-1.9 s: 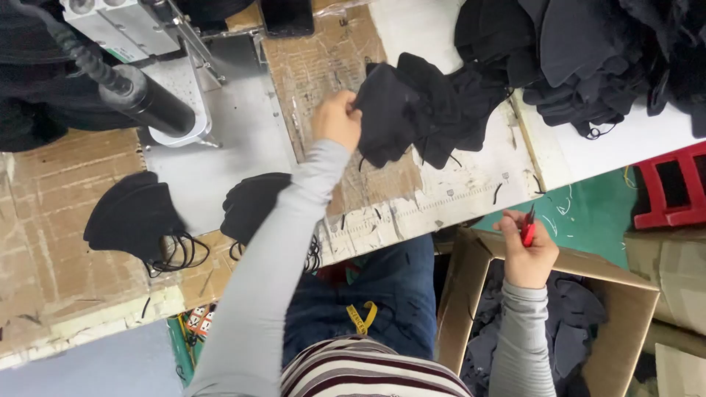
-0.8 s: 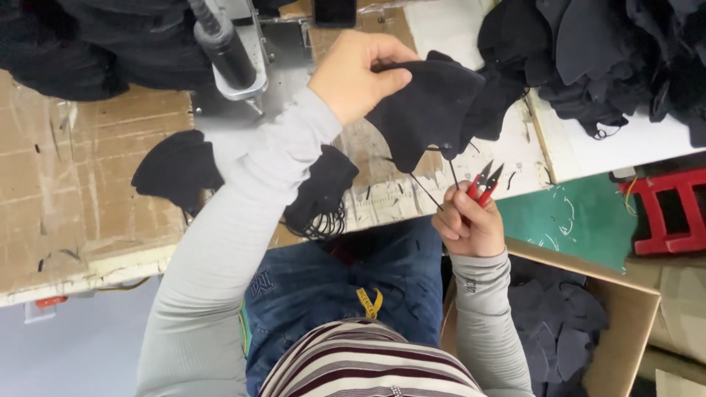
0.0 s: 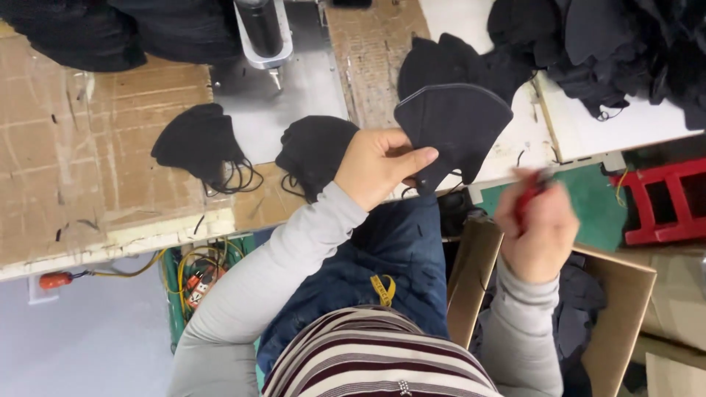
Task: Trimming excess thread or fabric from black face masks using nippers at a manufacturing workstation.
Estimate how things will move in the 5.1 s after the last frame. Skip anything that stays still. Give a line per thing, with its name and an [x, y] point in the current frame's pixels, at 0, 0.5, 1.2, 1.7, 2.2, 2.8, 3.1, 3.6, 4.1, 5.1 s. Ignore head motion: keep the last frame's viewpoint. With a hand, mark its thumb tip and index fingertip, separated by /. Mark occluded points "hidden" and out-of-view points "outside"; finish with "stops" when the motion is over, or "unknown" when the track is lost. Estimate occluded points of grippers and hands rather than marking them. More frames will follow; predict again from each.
red thread nippers: [529, 196] [437, 205] [464, 209] [444, 210] [509, 174] [497, 102] [514, 109] [506, 163] [514, 152] [448, 189]
black face mask: [453, 130] [451, 136] [429, 135] [415, 143] [354, 151] [323, 149] stops
black face mask: hidden hidden hidden hidden hidden hidden [465, 81] [434, 88] [478, 131] [448, 117]
left hand: [431, 155]/[422, 166] [429, 165]/[419, 177] [405, 155]/[413, 129] [393, 165]/[400, 144] [338, 184]/[330, 190] [306, 162]/[290, 156] [390, 137]/[373, 109] [402, 116]/[392, 128] [434, 165]/[433, 145] [432, 155]/[434, 156]
right hand: [544, 197]/[518, 177] [434, 217]/[445, 190] [457, 219]/[464, 188] [440, 220]/[448, 192] [487, 173]/[496, 171] [484, 104]/[487, 99] [491, 109]/[494, 115] [468, 171]/[469, 160] [479, 152]/[479, 147] [444, 200]/[449, 173]

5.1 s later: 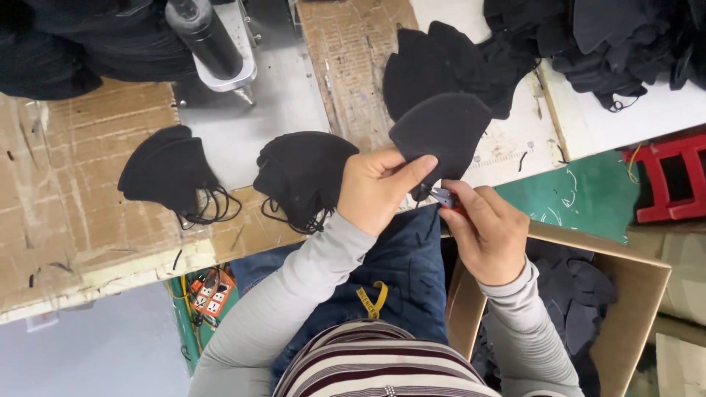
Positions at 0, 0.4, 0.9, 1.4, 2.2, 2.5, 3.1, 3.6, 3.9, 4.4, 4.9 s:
red thread nippers: [448, 198] [438, 202] [461, 207] [450, 230] [540, 103] [536, 127] [595, 151] [597, 180] [578, 173] [588, 196] [460, 205]
black face mask: [441, 135] [437, 139] [411, 142] [415, 161] [329, 160] stops
black face mask: hidden hidden hidden hidden [470, 86] [465, 114] [514, 128] [533, 148] [500, 167] [468, 156] [460, 146]
left hand: [429, 163]/[432, 161] [427, 169]/[426, 171] [391, 148]/[397, 135] [388, 171]/[397, 152] [335, 152]/[336, 141] [464, 182]/[438, 120] [428, 175]/[433, 172] [431, 175]/[440, 168] [446, 174]/[454, 158] [442, 172]/[445, 170] [449, 177]/[449, 170]
right hand: [444, 210]/[448, 181] [437, 212]/[444, 185] [455, 215]/[461, 185] [452, 235]/[454, 210] [512, 108]/[507, 117] [504, 134]/[507, 132] [562, 155]/[568, 164] [566, 180]/[569, 183] [545, 181]/[548, 175] [610, 193]/[579, 174] [459, 216]/[469, 189]

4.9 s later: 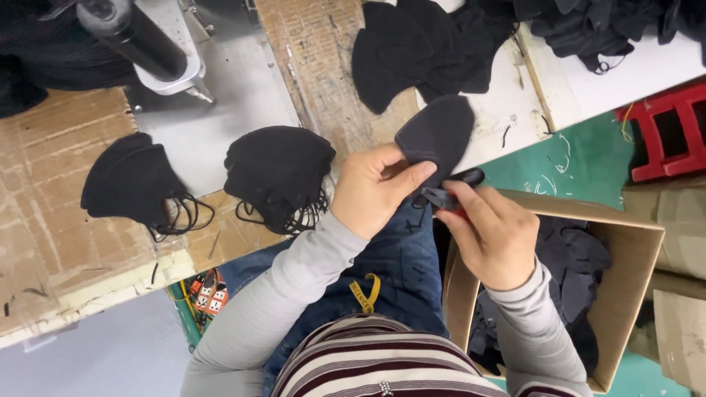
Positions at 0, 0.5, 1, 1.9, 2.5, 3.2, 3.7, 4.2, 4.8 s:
red thread nippers: [443, 198] [438, 210] [464, 206] [414, 115] [488, 124] [425, 201] [458, 221] [448, 205] [484, 150]
black face mask: [438, 138] [438, 146] [405, 141] [277, 175] [277, 175] [277, 175] [277, 175] [277, 175] hidden
black face mask: hidden hidden [395, 64] [395, 64] [424, 166] [408, 136] [400, 132] [390, 143] [299, 170]
left hand: [430, 170]/[430, 162] [423, 171]/[424, 166] [387, 156]/[393, 134] [268, 177]/[227, 151] [390, 161]/[385, 131] [400, 162]/[402, 147] [383, 161]/[385, 125] [371, 150]/[374, 128] [289, 182]/[272, 183]
right hand: [443, 210]/[451, 181] [431, 223]/[439, 197] [458, 217]/[464, 189] [406, 119]/[414, 101] [472, 136]/[471, 127] [419, 211]/[424, 181] [441, 243]/[439, 215] [440, 220]/[444, 184] [471, 156]/[470, 145]

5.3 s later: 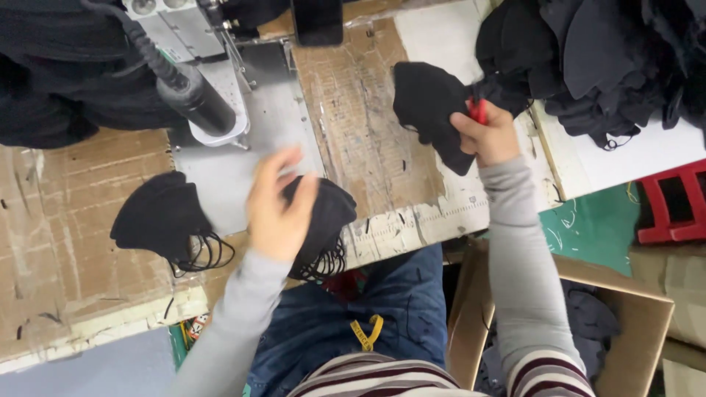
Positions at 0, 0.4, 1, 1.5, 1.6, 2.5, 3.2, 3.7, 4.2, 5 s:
red thread nippers: [477, 109] [509, 130] [466, 109] [511, 91] [589, 83] [441, 161] [487, 170] [448, 199] [462, 232] [462, 172]
black face mask: [430, 105] [442, 142] [305, 215] stops
black face mask: hidden [437, 86] [430, 100] [457, 78] [518, 86] hidden hidden hidden hidden hidden
black face mask: hidden hidden hidden hidden [459, 132] [459, 132] [432, 202] [418, 167] [373, 158] [164, 205]
black face mask: hidden hidden hidden hidden hidden hidden [475, 121] [475, 121] [475, 121] [462, 127]
left hand: [316, 177]/[292, 146] [417, 162]/[412, 168] [289, 227]/[267, 216] [303, 240]/[300, 223] [306, 242]/[304, 223] [316, 233]/[320, 212] [423, 212]/[424, 193] [396, 167]/[395, 156] [344, 163]/[341, 150] [149, 223]/[120, 216]
right hand: [453, 119]/[460, 116] [481, 142]/[484, 135] [447, 112]/[474, 101] [487, 95]/[497, 92] [540, 90]/[543, 84] [434, 162]/[440, 150] [476, 182]/[478, 184] [429, 196]/[430, 187] [452, 247]/[445, 233] [465, 175]/[469, 159]

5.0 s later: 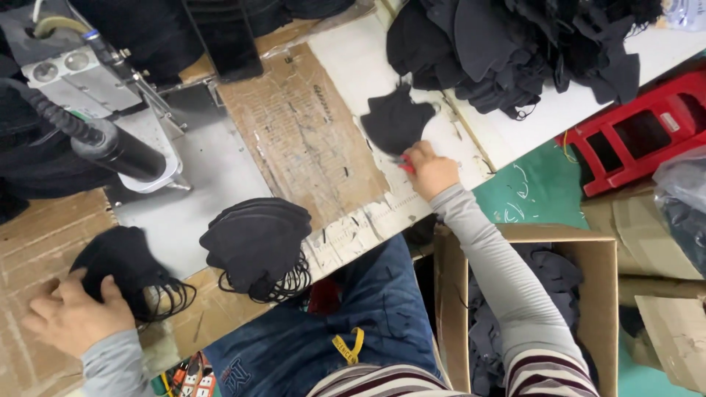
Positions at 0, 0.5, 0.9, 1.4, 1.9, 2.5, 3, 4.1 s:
red thread nippers: [406, 165] [439, 126] [422, 139] [353, 241] [418, 153] [404, 153] [429, 140] [390, 195]
black face mask: [395, 125] [395, 129] [378, 181] [319, 172] [130, 264] [118, 278] [118, 278] hidden
black face mask: hidden hidden [398, 115] [398, 115] [408, 113] [399, 116] [367, 153] [132, 268]
left hand: [107, 290]/[73, 290] [265, 214]/[225, 173] [352, 181]/[334, 144] [285, 191]/[269, 190] [125, 289]/[64, 295] [278, 218]/[272, 202] [351, 165]/[348, 150] [134, 282]/[68, 287]
right hand: [410, 168]/[409, 153] [427, 140]/[426, 133] [425, 157]/[420, 146] [370, 227]/[371, 215] [418, 151]/[423, 144] [411, 154]/[416, 150] [436, 133]/[417, 128] [389, 201]/[397, 187]

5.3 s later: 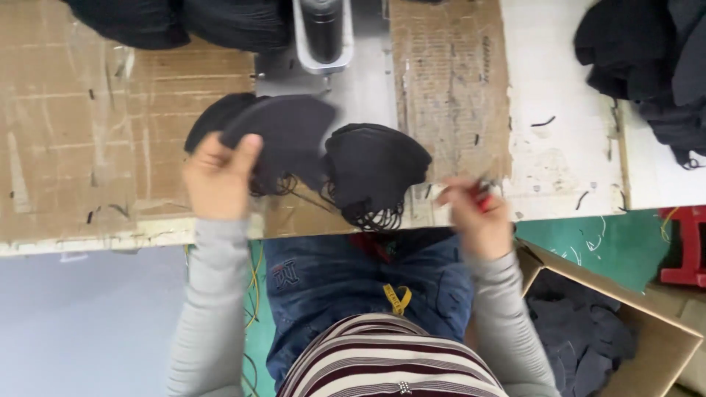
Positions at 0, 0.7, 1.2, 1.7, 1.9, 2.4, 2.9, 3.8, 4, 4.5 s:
red thread nippers: [481, 195] [524, 178] [524, 178] [524, 178] [524, 178] [543, 165] [567, 175] [677, 227] [665, 213] [631, 208]
black face mask: [281, 135] [258, 155] stops
stack of black face masks: [374, 170] [389, 178] [430, 186] [216, 65] outside hidden hidden hidden hidden hidden
loose heap of black face masks: [651, 66] [651, 66] [651, 66] [651, 66] [651, 66] [651, 66] [651, 66] [583, 136] [550, 126] [541, 114]
left hand: [256, 138]/[252, 143] [381, 179]/[391, 137] [404, 211]/[404, 128] [218, 114]/[159, 50] outside [189, 12]/outside [389, 128]/[387, 120] [538, 138]/[519, 132] [503, 134]/[488, 124] [482, 115]/[454, 78]
right hand: [450, 196]/[444, 192] [519, 166]/[532, 160] [436, 202]/[461, 154] [445, 177]/[480, 126] [471, 175]/[470, 157] [525, 174]/[527, 161] [517, 197]/[530, 190] [612, 226]/[610, 218] [604, 215]/[606, 203] [560, 202]/[585, 197]

